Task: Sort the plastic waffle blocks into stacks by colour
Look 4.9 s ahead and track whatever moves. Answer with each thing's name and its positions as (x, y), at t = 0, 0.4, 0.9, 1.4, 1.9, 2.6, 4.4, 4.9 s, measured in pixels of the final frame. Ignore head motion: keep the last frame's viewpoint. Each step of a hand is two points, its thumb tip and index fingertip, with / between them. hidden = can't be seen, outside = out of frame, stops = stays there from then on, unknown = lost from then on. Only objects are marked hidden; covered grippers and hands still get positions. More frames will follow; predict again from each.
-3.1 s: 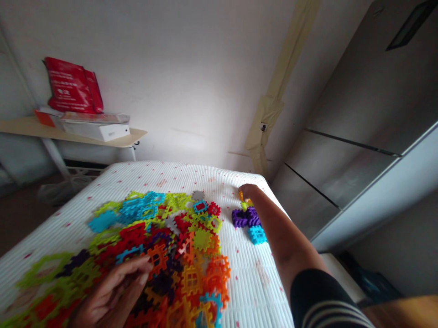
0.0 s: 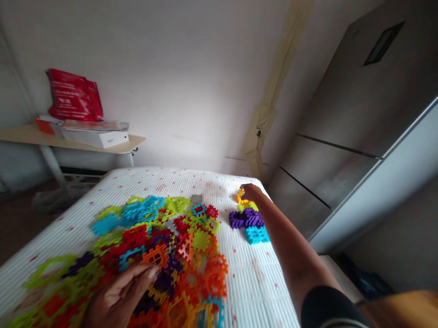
yellow waffle block: hidden hidden hidden hidden hidden hidden (159, 285) (233, 195)
left hand: (157, 269)/(156, 270) (156, 270)/(155, 268) (155, 271)/(155, 271) (156, 271)/(156, 272) (160, 279)/(161, 281) (162, 280)/(164, 282) (158, 271)/(156, 274) (147, 265)/(153, 269)
right hand: (241, 196)/(242, 192) (239, 199)/(241, 195) (238, 200)/(239, 196) (235, 197)/(234, 190) (199, 270)/(196, 256) (195, 270)/(195, 252) (158, 309)/(154, 269) (233, 203)/(227, 187)

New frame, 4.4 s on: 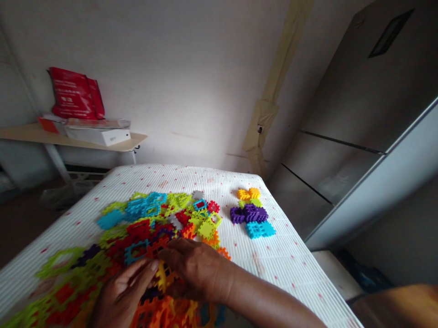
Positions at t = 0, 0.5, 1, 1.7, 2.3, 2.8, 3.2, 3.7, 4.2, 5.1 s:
yellow waffle block: (162, 275) (234, 191) (242, 191) hidden hidden hidden hidden hidden hidden hidden
yellow frame waffle block: hidden (162, 285) (162, 285) (162, 285) (162, 285) (162, 285) (165, 283) (180, 250) (162, 251) (161, 257)
left hand: (161, 262)/(160, 265) (151, 256)/(156, 260) (148, 257)/(151, 262) (153, 256)/(155, 260) (153, 262)/(156, 262) (160, 264)/(162, 267) (160, 264)/(165, 265) (160, 268)/(168, 261) (159, 263)/(159, 257) (160, 262)/(158, 259)
right hand: (163, 297)/(158, 260) (234, 198)/(228, 183) (246, 197)/(239, 188) unknown

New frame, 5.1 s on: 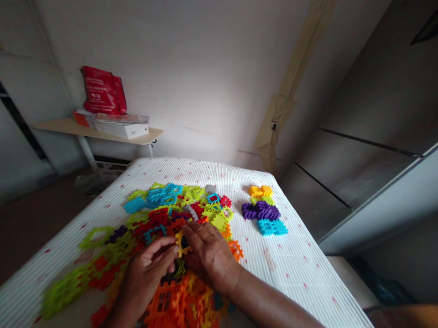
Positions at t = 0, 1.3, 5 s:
yellow frame waffle block: (180, 242) (241, 191) (244, 191)
left hand: (180, 246)/(177, 243) (174, 244)/(175, 241) (197, 236)/(193, 238)
right hand: (186, 254)/(180, 229) (244, 197)/(238, 188) (257, 282)/(250, 273)

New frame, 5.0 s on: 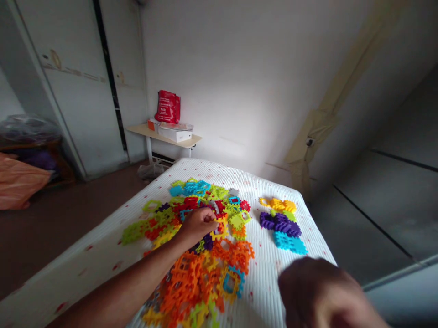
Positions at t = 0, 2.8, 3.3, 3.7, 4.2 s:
yellow arch waffle block: (229, 284) (229, 284) (229, 293) (243, 248) (262, 238)
left hand: (217, 223)/(214, 224) (168, 210)/(170, 208) (181, 222)/(186, 220) stops
right hand: (261, 270)/(256, 262) (258, 191)/(260, 184) (232, 312)/(223, 274) (245, 251)/(241, 252) (261, 241)/(264, 230)

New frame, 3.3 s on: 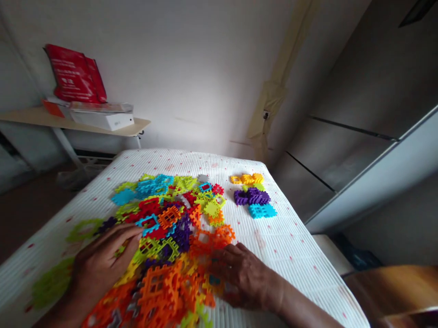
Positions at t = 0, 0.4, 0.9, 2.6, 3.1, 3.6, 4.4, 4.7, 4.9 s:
yellow arch waffle block: (216, 284) (222, 235) (239, 216) (235, 178) (231, 178) (232, 179) stops
left hand: (136, 238)/(143, 233) (136, 240)/(142, 234) (135, 238)/(139, 233) (130, 239)/(133, 232) stops
right hand: (223, 302)/(206, 271) (225, 238)/(221, 240) (239, 220)/(239, 209) (233, 180)/(237, 178) (231, 184)/(228, 174) (231, 181)/(231, 177) (232, 181)/(232, 177) (234, 179)/(226, 170) (228, 191)/(222, 182)

